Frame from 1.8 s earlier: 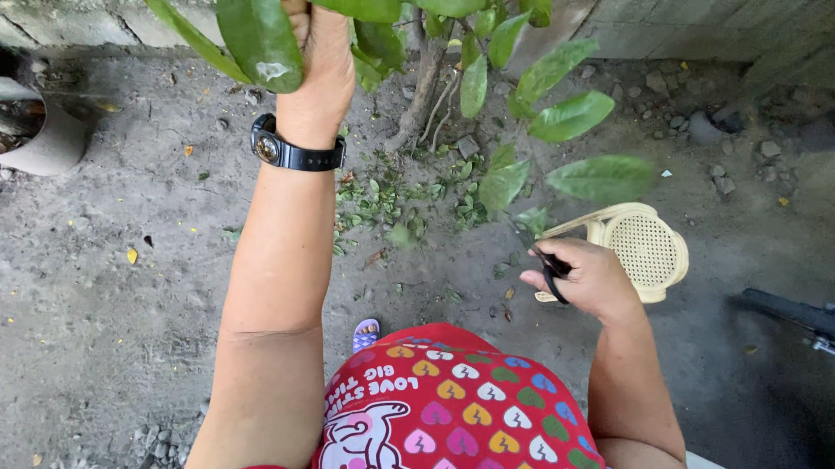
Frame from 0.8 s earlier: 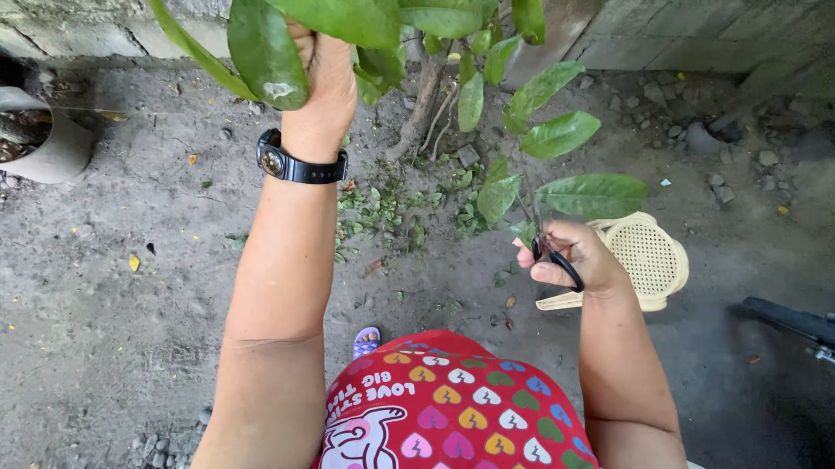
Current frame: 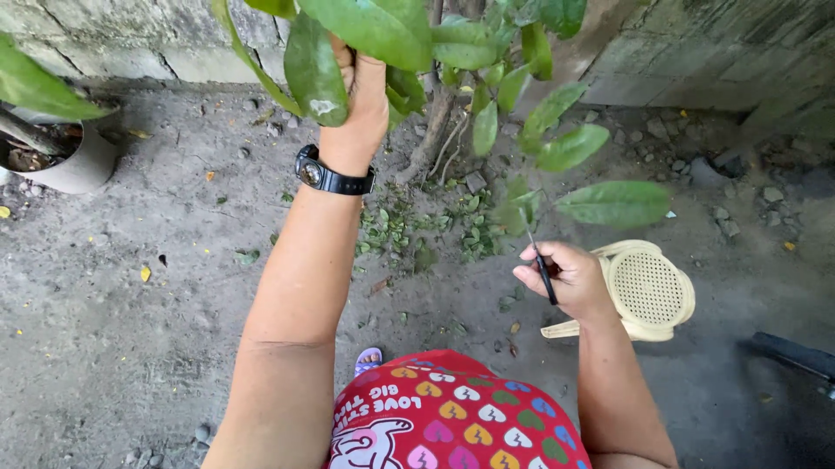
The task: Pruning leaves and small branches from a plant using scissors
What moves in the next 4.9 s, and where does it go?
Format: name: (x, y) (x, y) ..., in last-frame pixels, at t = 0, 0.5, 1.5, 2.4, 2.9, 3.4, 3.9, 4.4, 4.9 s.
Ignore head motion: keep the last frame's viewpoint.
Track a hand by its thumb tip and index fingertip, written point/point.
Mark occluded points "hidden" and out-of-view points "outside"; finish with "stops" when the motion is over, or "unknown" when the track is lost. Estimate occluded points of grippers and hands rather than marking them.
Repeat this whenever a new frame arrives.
black-handled scissors: (540, 263) (527, 277) (517, 277) (509, 257) (510, 259) (520, 278) (517, 263) (516, 258) (516, 254)
left hand: (360, 31)/(360, 48) (315, 33)/(304, 17) (375, 23)/outside (375, 27)/(371, 14) (371, 25)/(361, 39) (355, 32)/(352, 47) (331, 47)/(326, 78) (329, 45)/(328, 74) (323, 44)/(325, 63)
right hand: (518, 273)/(527, 257) (507, 293)/(516, 268) (497, 291)/(512, 263) (491, 262)/(506, 244) (493, 265)/(507, 256) (497, 290)/(514, 262) (493, 273)/(511, 247) (496, 264)/(513, 249) (493, 262)/(510, 241)

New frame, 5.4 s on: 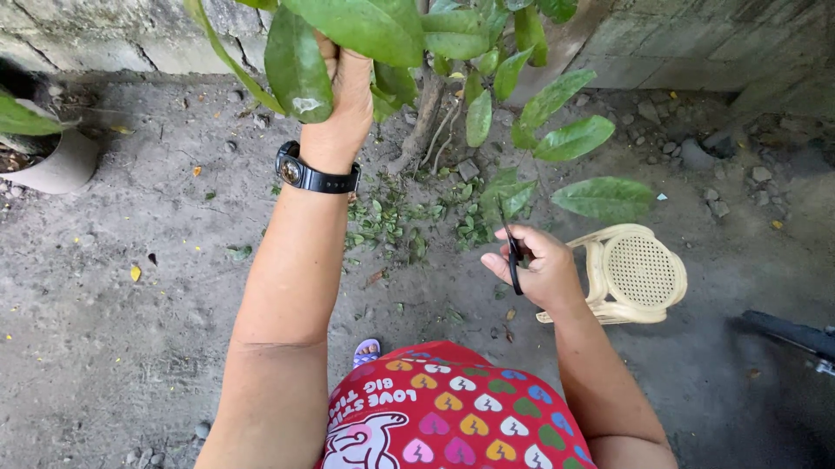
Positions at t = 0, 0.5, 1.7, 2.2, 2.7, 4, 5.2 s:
black-handled scissors: (513, 248) (508, 242) (507, 237) (502, 239) (503, 252) (505, 239) (475, 260)
left hand: (329, 21)/(343, 22) (305, 35)/(299, 67) (330, 37)/(322, 75) (304, 47)/(302, 82) (286, 46)/(302, 84) (303, 39)/(305, 76) (302, 37)/(310, 19)
right hand: (487, 260)/(499, 235) (484, 253)/(498, 237) (481, 249)/(488, 228) (479, 249)/(492, 233) (480, 261)/(492, 241) (481, 250)/(492, 232) (458, 264)/(478, 258)

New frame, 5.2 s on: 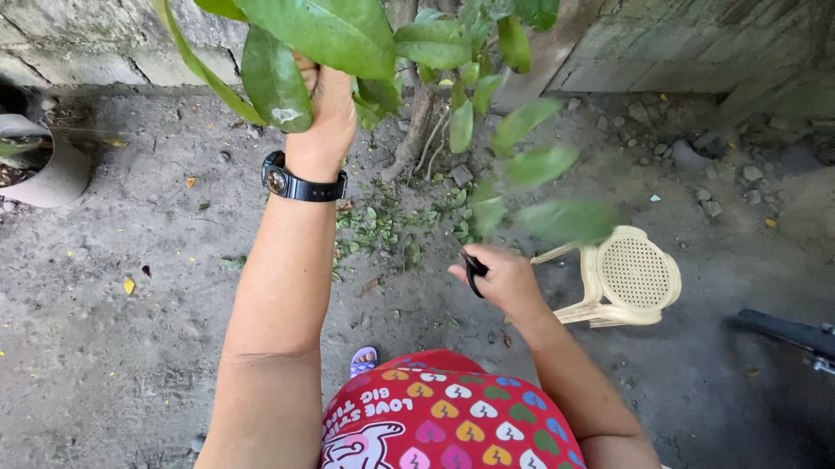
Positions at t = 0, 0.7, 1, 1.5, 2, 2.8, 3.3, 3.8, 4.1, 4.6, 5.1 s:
black-handled scissors: (470, 264) (532, 276) (527, 268) (518, 258) (506, 249) (497, 255) (525, 258) (518, 242) (510, 241) (499, 231) (489, 227)
leafy tree branch: (374, 76) (377, 74) (385, 76) (390, 82) (397, 87) stops
left hand: (290, 47)/(298, 30) (275, 60)/(266, 62) (299, 55)/(306, 71) (355, 31)/outside (354, 34)/outside (354, 37)/(348, 4) (347, 44)/(343, 13) (341, 45)/(339, 14) (340, 47)/(340, 18) stops
right hand: (453, 269)/(473, 262) (505, 294)/(521, 259) (501, 283)/(512, 250) (492, 270)/(502, 245) (485, 259)/(493, 243) (478, 265)/(490, 250) (502, 271)/(510, 247) (497, 256)/(503, 232) (492, 254)/(493, 234) (481, 245)/(483, 225) (469, 243)/(474, 225)

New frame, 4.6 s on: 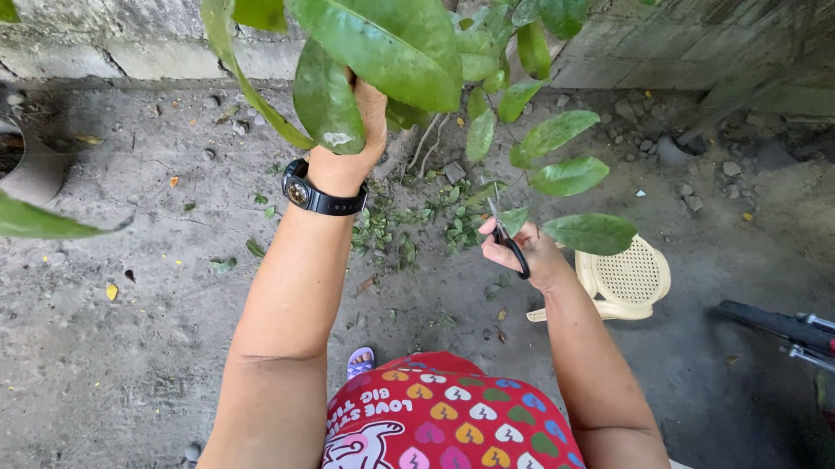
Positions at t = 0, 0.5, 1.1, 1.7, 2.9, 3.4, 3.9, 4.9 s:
black-handled scissors: (504, 234) (495, 232) (494, 241) (500, 226) (489, 247) (499, 236) (494, 227) (535, 246)
leafy tree branch: (407, 98) (409, 96) (407, 96) (405, 94) (401, 94) (403, 88) (402, 86) (397, 81)
left hand: (342, 52)/(343, 23) (342, 52)/(345, 24) (336, 55)/(341, 30) (332, 56)/(338, 30) (325, 61)/(333, 38) (324, 59)/(330, 36) (361, 39)/outside (333, 36)/outside
right hand: (486, 249)/(487, 229) (475, 248)/(479, 229) (473, 251)/(482, 236) (480, 237)/(484, 217) (471, 245)/(484, 233) (478, 239)/(485, 221) (474, 240)/(484, 224) (510, 257)/(518, 229)

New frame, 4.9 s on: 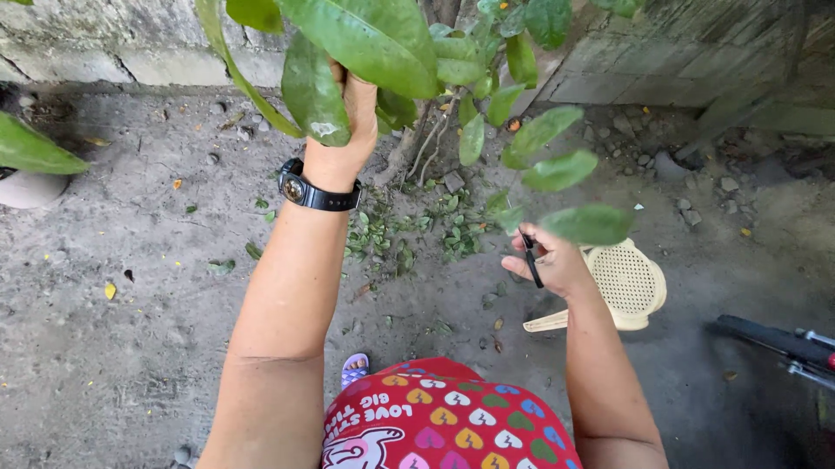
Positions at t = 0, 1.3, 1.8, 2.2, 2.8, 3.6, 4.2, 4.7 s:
black-handled scissors: (530, 253) (509, 234) (504, 235) (507, 235) (527, 248) (515, 225) (533, 232) (528, 215)
left hand: (336, 44)/(335, 7) (352, 58)/(354, 20) (348, 57)/(352, 21) (345, 60)/(350, 25) (341, 61)/(347, 29) (326, 61)/(335, 30) (317, 57)/(325, 28) (313, 61)/(320, 43)
right hand: (506, 263)/(514, 235) (490, 249)/(492, 221) (488, 254)/(486, 229) (492, 257)/(492, 230) (499, 256)/(503, 226) (493, 230)/(501, 212) (513, 253)/(525, 229) (508, 229)/(520, 229)

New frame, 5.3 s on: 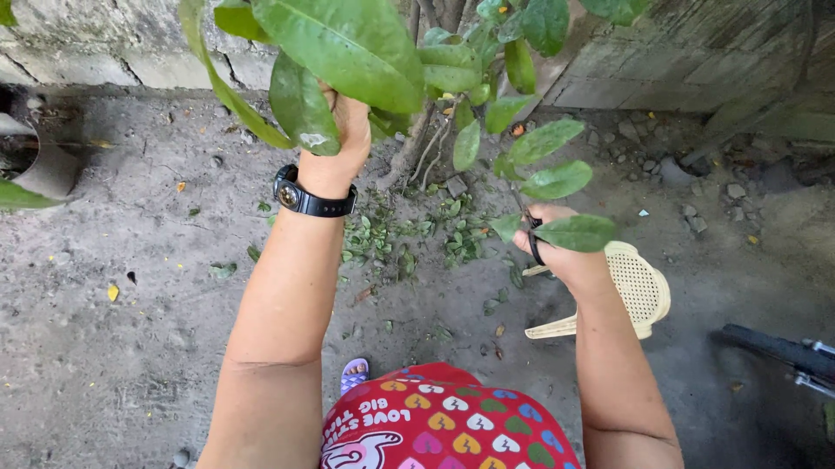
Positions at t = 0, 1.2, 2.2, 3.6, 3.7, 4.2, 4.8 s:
black-handled scissors: (531, 225) (541, 275) (576, 263) (521, 217) (517, 217) (512, 215) (511, 208)
leafy tree branch: (389, 98) (397, 69) (425, 10) (398, 27) (401, 18) outside (453, 0)
left hand: (317, 67)/(324, 46) (353, 26)/(313, 5) outside outside outside outside (499, 126)/(505, 129)
right hand: (515, 237)/(527, 229) (518, 291)/(530, 260) (552, 277)/(562, 247) (496, 216)/(516, 209) (493, 219)/(511, 205) (487, 222)/(505, 205) (487, 210)/(502, 192)

